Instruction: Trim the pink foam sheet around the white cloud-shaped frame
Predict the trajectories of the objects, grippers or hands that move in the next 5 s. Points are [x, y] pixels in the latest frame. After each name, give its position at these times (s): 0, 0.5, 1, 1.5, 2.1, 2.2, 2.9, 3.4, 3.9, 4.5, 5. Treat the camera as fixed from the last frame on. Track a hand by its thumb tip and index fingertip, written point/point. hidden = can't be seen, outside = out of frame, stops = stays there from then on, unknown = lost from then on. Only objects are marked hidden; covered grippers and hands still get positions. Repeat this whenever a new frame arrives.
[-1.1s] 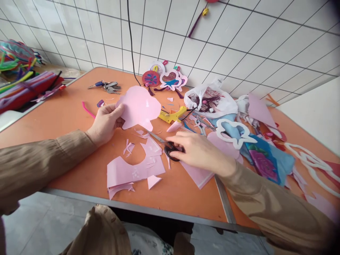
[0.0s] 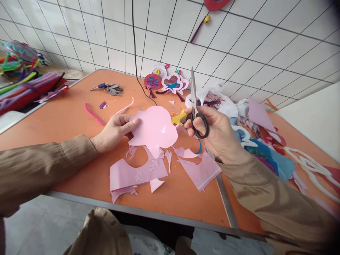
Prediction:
pink cloud-shaped cutout: [155, 129] [155, 131] [153, 124] [150, 119] [151, 119] [151, 119] stops
black-handled scissors: [195, 110] [179, 120] [184, 119] [181, 121] [178, 126] [177, 126] [177, 127] [176, 127] stops
left hand: [147, 122]/[136, 134] [148, 123]/[135, 136] [150, 129]/[140, 141] [148, 125]/[138, 139] [147, 124]/[137, 140] [148, 125]/[138, 140] [148, 126]/[138, 139] [148, 125]/[137, 138] [147, 125]/[137, 138] [147, 126]/[135, 137] [145, 126]/[134, 133]
right hand: [184, 117]/[186, 114] [164, 134]/[174, 125] [170, 128]/[177, 122] [184, 132]/[175, 136] [172, 138]/[177, 143] [173, 138]/[177, 143] [173, 141]/[172, 139] [173, 139]/[173, 139] [176, 138]/[178, 144] [175, 142]/[171, 139] [174, 144]/[171, 141]

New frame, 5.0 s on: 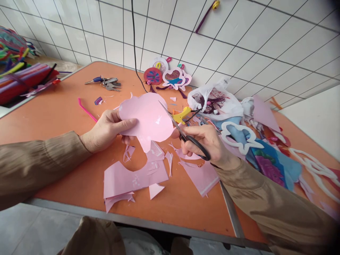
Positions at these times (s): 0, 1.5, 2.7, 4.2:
pink cloud-shaped cutout: [147, 118] [146, 119] [148, 122] [147, 125]
left hand: [144, 125]/[131, 133] [145, 126]/[129, 131] [144, 132]/[129, 138] [143, 133]/[128, 138]
right hand: [176, 145]/[172, 142] [174, 146]/[175, 144] [180, 149]/[174, 142] [176, 152]/[176, 146]

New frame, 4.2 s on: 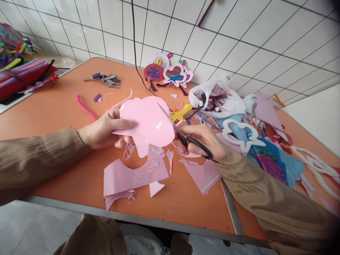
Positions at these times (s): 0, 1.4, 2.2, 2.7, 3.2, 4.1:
pink cloud-shaped cutout: [147, 123] [147, 122] [148, 123] [149, 124] [151, 128] [153, 130]
left hand: [144, 131]/[128, 136] [142, 128]/[128, 135] [145, 130]/[129, 136] [144, 132]/[133, 141] [146, 140]/[142, 153] [151, 146]/[149, 154]
right hand: [177, 150]/[177, 144] [176, 147]/[176, 144] [176, 146]/[176, 143] [182, 142]/[173, 142] [183, 141]/[170, 140] [180, 139]/[179, 146]

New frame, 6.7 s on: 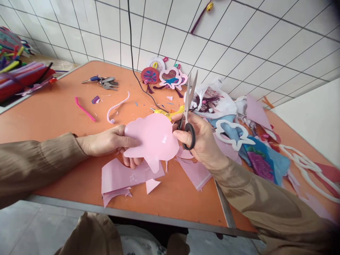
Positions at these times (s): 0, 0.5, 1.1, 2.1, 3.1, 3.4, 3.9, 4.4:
pink cloud-shaped cutout: [152, 139] [155, 138] [156, 138] [152, 137] [143, 130] stops
black-handled scissors: [186, 117] [188, 114] [189, 112] [189, 116] [170, 133] stops
left hand: [147, 146]/[140, 163] [145, 150]/[142, 162] [146, 142]/[124, 149] [150, 135]/[131, 146] [138, 128]/[131, 129] [137, 129]/[130, 129] [136, 127]/[129, 131] [139, 129]/[125, 132]
right hand: [167, 133]/[172, 121] [169, 129]/[172, 114] [169, 125]/[176, 116] [167, 128]/[175, 117] [176, 149]/[163, 143] [176, 148]/[161, 142] [173, 148]/[167, 146] [169, 148]/[168, 146]

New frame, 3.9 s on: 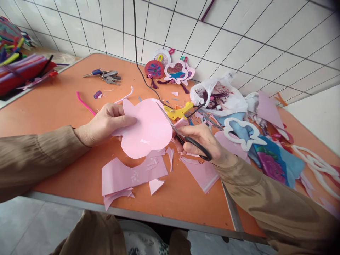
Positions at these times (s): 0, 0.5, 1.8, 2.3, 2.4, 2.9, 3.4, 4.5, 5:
left hand: [140, 124]/[132, 128] [142, 126]/[128, 129] [139, 124]/[131, 128] [139, 124]/[134, 127] [140, 124]/[132, 127] [143, 131]/[126, 139] [143, 130]/[125, 135] [138, 126]/[132, 133] [139, 127]/[133, 133]
right hand: [180, 147]/[172, 144] [175, 148]/[174, 145] [173, 151]/[171, 146] [176, 149]/[169, 146] [175, 150]/[169, 147] [178, 148]/[177, 148] [184, 146]/[173, 144] [175, 153]/[166, 144] [179, 152]/[175, 149]

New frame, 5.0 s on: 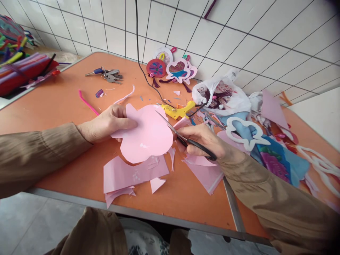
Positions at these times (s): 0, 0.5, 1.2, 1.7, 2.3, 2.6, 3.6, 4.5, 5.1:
pink cloud-shaped cutout: [146, 133] [148, 135] [148, 136] [147, 136] [148, 136] [148, 135] [155, 144] [160, 143] [162, 146]
black-handled scissors: [177, 133] [176, 134] [176, 135] [176, 134] [176, 134] [177, 134] [184, 138] [183, 134] [182, 135]
left hand: [140, 126]/[134, 131] [142, 128]/[134, 135] [142, 128]/[135, 136] [141, 127]/[134, 135] [141, 128]/[127, 136] [141, 128]/[127, 136] [147, 143]/[131, 150] [152, 146]/[135, 163] [156, 156]/[137, 165]
right hand: [181, 150]/[176, 148] [184, 152]/[173, 149] [186, 154]/[172, 150] [184, 152]/[177, 151] [182, 150]/[178, 152] [184, 150]/[174, 149] [188, 149]/[183, 150] [183, 145]/[182, 152] [182, 144]/[177, 152]

